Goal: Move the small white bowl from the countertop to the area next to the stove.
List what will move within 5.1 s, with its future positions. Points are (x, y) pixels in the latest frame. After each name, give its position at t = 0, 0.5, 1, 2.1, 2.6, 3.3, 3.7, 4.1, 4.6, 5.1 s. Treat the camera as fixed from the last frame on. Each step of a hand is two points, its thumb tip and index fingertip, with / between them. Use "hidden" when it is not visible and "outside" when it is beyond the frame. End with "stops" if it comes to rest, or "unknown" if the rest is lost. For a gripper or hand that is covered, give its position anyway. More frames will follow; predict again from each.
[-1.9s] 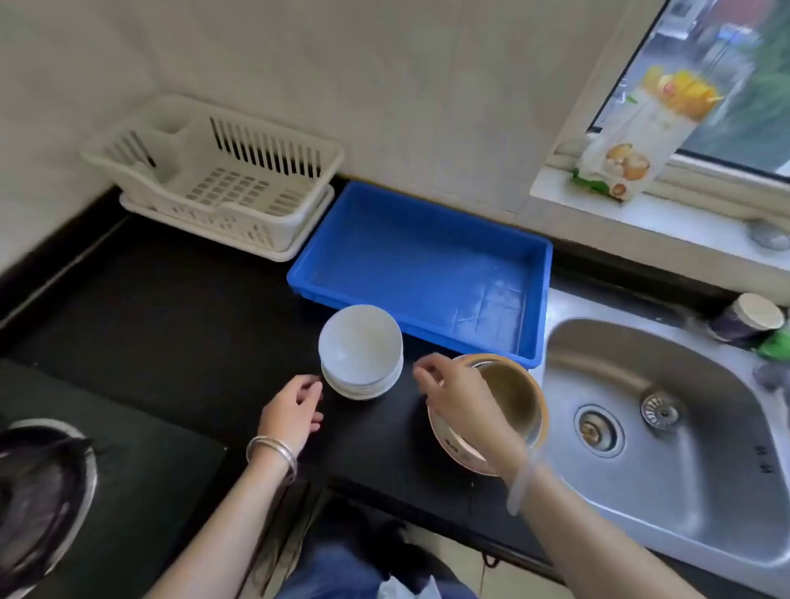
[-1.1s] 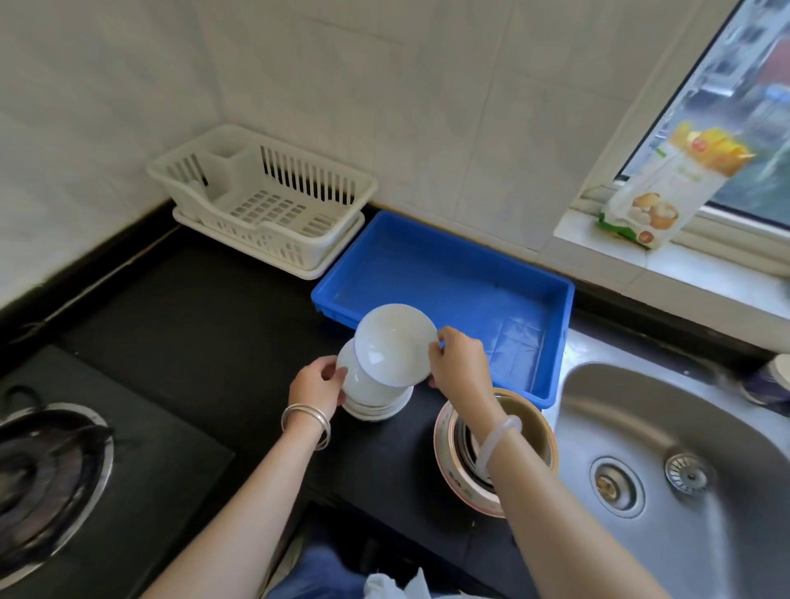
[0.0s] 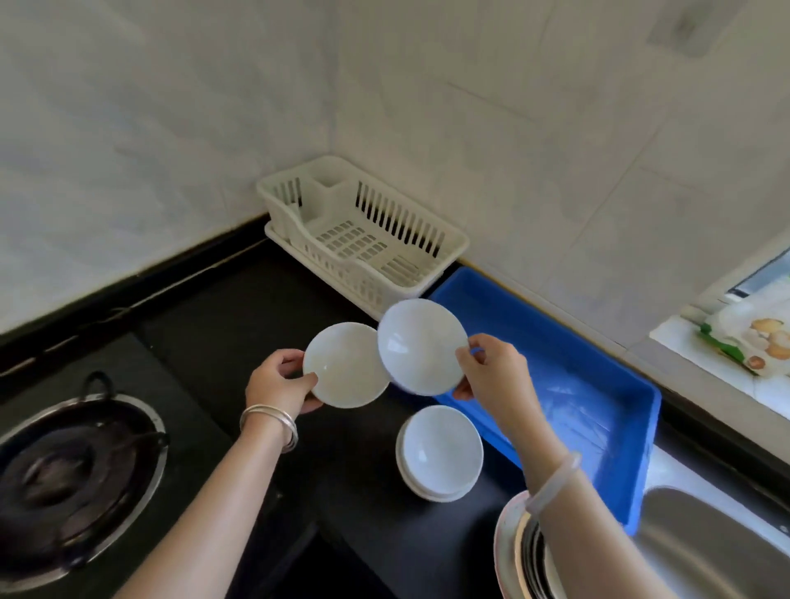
small white bowl: (422, 347) (296, 283) (269, 274) (247, 255) stops
small white bowl: (346, 364) (223, 312) (199, 297) (191, 279) stops
small white bowl: (442, 450) (442, 450) (442, 450) (442, 450) (442, 450) (442, 450) (439, 449) (456, 440) (482, 429) (410, 348)
small white bowl: hidden hidden hidden hidden hidden hidden hidden (415, 455) (433, 451) (339, 368)
left hand: (317, 376)/(310, 355) (202, 333)/(191, 318) (183, 316)/(169, 307) (184, 297)/(177, 299) (186, 299)/(176, 301) (332, 382)/(337, 373) (408, 443)/(401, 422) (403, 433)/(402, 427) (407, 427)/(416, 423) (304, 369)/(305, 356)
right hand: (466, 351)/(453, 354) (324, 289)/(323, 285) (294, 282)/(294, 277) (268, 260)/(273, 260) (260, 254)/(270, 257) (416, 359)/(408, 356) (470, 445)/(477, 442) (503, 433)/(502, 433) (523, 429)/(517, 416) (445, 346)/(436, 334)

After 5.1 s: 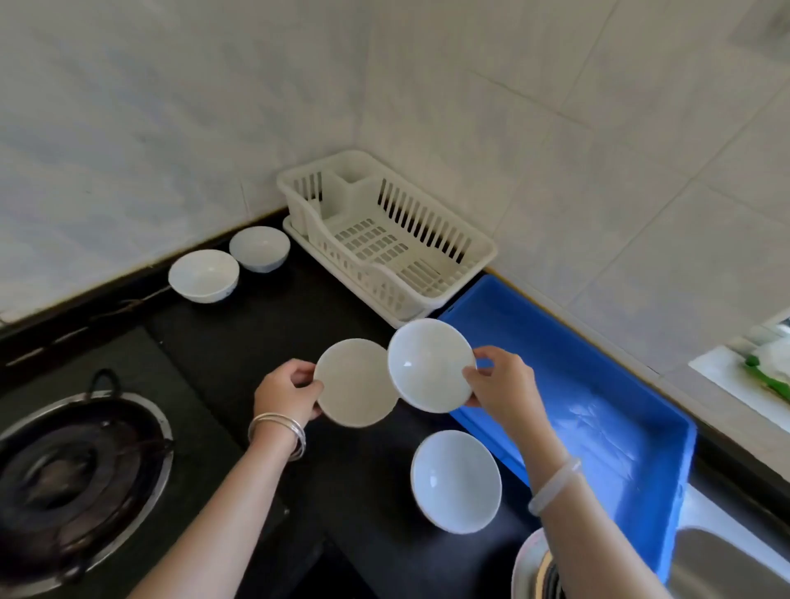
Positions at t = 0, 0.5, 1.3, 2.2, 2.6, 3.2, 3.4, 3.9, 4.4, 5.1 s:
small white bowl: (432, 366) (316, 300) (300, 291) (294, 281) stops
small white bowl: (355, 383) (246, 332) (239, 320) (240, 318) stops
shallow white bowl: (456, 482) (456, 482) (456, 482) (456, 482) (456, 482) (456, 482) (450, 475) (474, 462) (432, 390) (349, 334)
white bowl with dark motif: hidden hidden hidden hidden hidden hidden hidden (435, 492) (359, 413) (277, 372)
left hand: (319, 382)/(321, 368) (215, 345)/(209, 335) (214, 333)/(205, 327) (224, 337)/(214, 333) (257, 362)/(244, 356) (414, 474)/(410, 451) (415, 479)/(412, 456) (419, 478)/(416, 456) (328, 427)/(322, 407) (248, 395)/(240, 383)
right hand: (472, 367)/(463, 354) (343, 310)/(346, 302) (322, 298)/(328, 295) (309, 294)/(322, 290) (333, 305)/(336, 300) (489, 487)/(494, 470) (502, 488)/(502, 489) (529, 479)/(525, 473) (474, 403)/(469, 392) (380, 340)/(379, 333)

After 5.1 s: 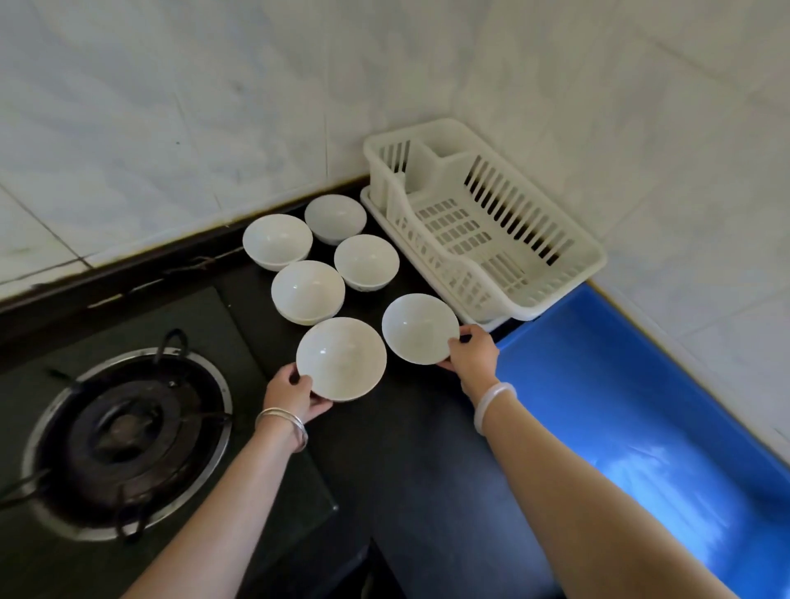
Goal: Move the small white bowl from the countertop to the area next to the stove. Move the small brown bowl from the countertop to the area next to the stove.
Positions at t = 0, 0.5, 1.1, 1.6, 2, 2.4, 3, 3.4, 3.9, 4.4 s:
shallow white bowl: (420, 329) (412, 317) stops
left hand: (310, 380)/(303, 363) (317, 373)/(307, 358) (318, 375)/(309, 365) (421, 451)/(418, 433) outside outside outside outside outside (626, 598)/outside
right hand: (453, 342)/(454, 334) (440, 330)/(442, 324) (435, 325)/(441, 318) (531, 416)/(516, 415) outside outside outside outside outside outside

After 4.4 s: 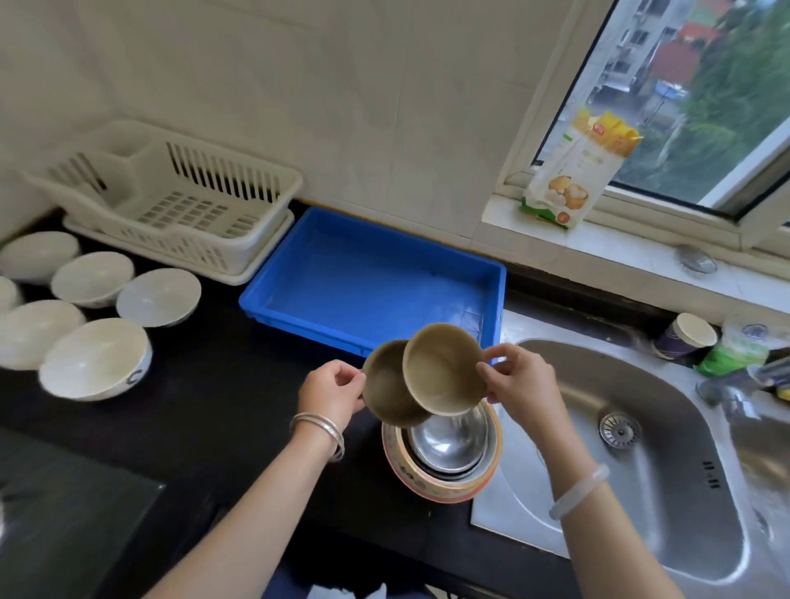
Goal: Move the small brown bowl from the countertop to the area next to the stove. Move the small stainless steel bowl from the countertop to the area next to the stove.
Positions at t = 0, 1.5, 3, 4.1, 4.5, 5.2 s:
small brown bowl: (444, 369) (210, 333) stops
small brown bowl: (393, 385) (177, 399) (166, 395) stops
small stainless steel bowl: (447, 438) hidden (451, 428) (462, 387) (345, 357) (268, 359)
stainless steel bowl: hidden hidden hidden (403, 400) (294, 409) (233, 430)
left hand: (362, 374)/(364, 375) (128, 421)/(129, 418) (412, 417)/(406, 404) (372, 394)/(371, 388) (251, 424)/(249, 422) (194, 452)/(186, 450)
right hand: (482, 365)/(479, 364) (243, 334)/(245, 329) (484, 411)/(486, 415) (496, 380)/(490, 379) (383, 355)/(380, 355) (311, 359)/(306, 357)

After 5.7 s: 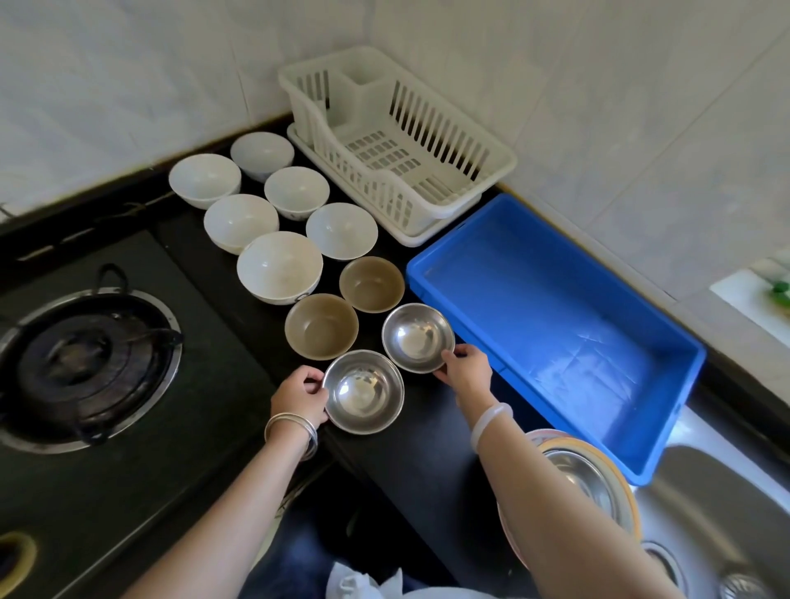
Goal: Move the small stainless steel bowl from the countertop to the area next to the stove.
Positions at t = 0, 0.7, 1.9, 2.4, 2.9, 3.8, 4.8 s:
small stainless steel bowl: (580, 484) (580, 484) (578, 511) (639, 521) (658, 537) (623, 439) (476, 393)
stainless steel bowl: hidden hidden hidden (558, 510) (576, 513) (542, 468) (426, 466)
left hand: (324, 388)/(326, 379) (322, 381)/(320, 365) (535, 478)/(550, 442) (533, 474)/(546, 444) (554, 459)/(560, 452) (493, 422)/(497, 421) (383, 441)/(385, 439)
right hand: (445, 350)/(449, 347) (451, 348)/(450, 348) (627, 535)/(633, 526) (686, 567)/(672, 572) (701, 578)/(685, 576) (660, 453)/(647, 456) (521, 405)/(511, 405)

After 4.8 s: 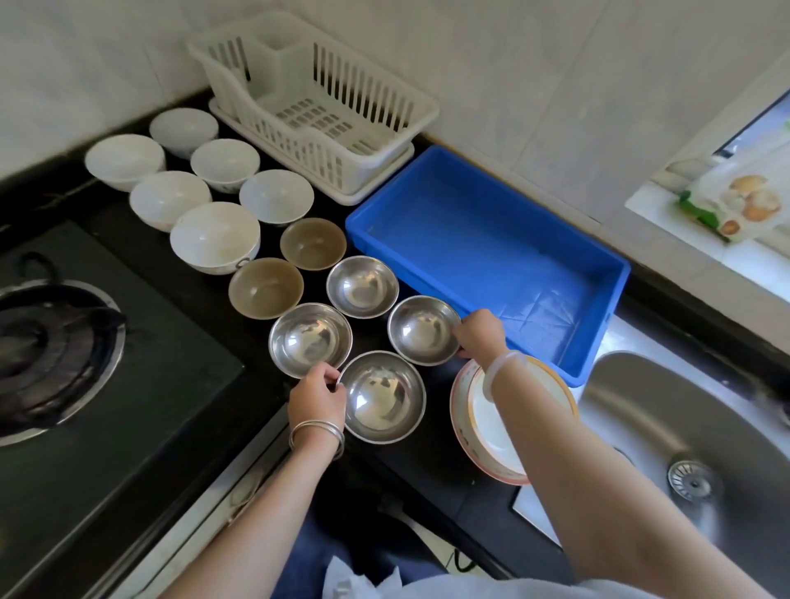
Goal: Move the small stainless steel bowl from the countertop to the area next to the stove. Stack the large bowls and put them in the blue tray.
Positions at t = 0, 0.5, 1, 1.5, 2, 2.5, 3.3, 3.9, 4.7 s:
large orange-rimmed bowl: (517, 414) (517, 414) (517, 414) (517, 413) (511, 413) (595, 448) (620, 550) (629, 549) (629, 549)
left hand: (339, 383)/(340, 380) (335, 377)/(336, 372) (380, 348)/(383, 341) (474, 384)/(478, 363) (467, 366)/(486, 358) (549, 385)/(559, 378) (580, 481)/(592, 475) (545, 422)/(554, 410) (453, 370)/(471, 355)
right hand: (467, 333)/(459, 336) (458, 331)/(452, 337) (543, 352)/(538, 339) (570, 417)/(557, 423) (561, 434)/(544, 443) (652, 486)/(632, 497) (663, 598)/outside (674, 516)/(668, 504) (566, 418)/(553, 403)

